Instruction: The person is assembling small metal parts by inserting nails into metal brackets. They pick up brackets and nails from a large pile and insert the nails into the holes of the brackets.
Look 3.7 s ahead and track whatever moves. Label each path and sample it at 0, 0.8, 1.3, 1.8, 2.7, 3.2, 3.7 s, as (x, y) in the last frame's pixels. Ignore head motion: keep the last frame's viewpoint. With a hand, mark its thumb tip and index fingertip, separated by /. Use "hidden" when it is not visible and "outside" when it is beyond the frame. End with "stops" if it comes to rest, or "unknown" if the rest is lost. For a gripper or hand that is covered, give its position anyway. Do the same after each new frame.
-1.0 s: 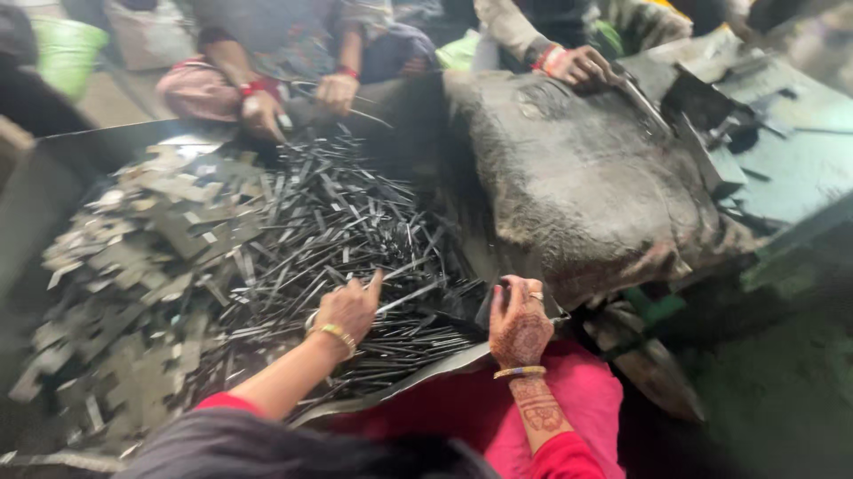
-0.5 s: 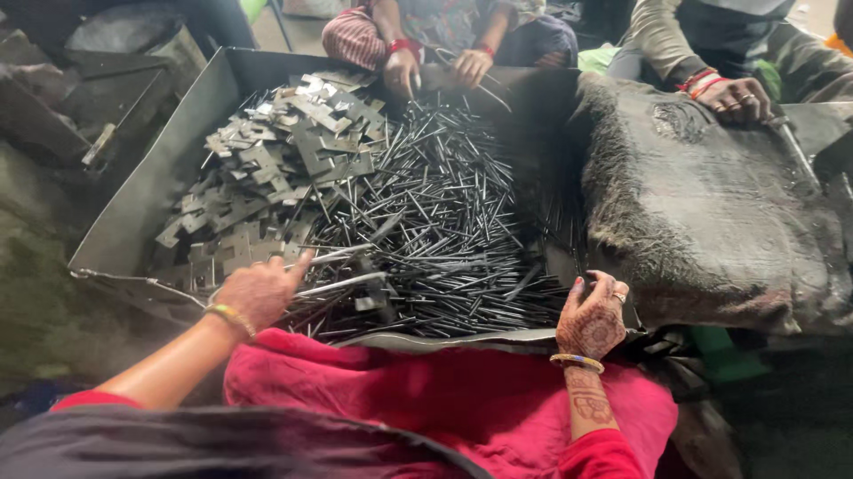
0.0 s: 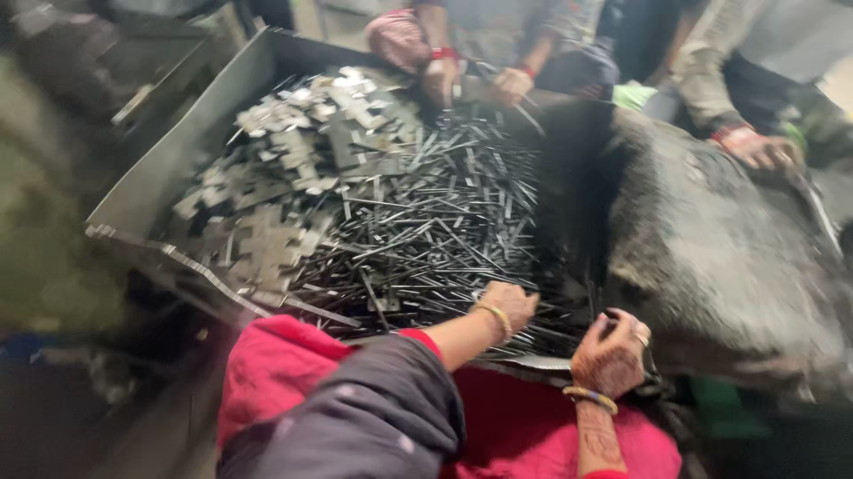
bent metal wire hooks: (279, 267) (135, 275) (110, 263) (189, 256) (194, 261) (194, 254) (195, 262)
flat notched metal bracket: (382, 297) (382, 297) (382, 297) (372, 281) (387, 255) (251, 193) hidden
left hand: (521, 308)/(522, 301) (182, 325)/(126, 309) (146, 309)/(106, 295) (219, 256)/(209, 271) (239, 272)/(163, 270) (239, 265)/(166, 260) (253, 261)/(171, 267)

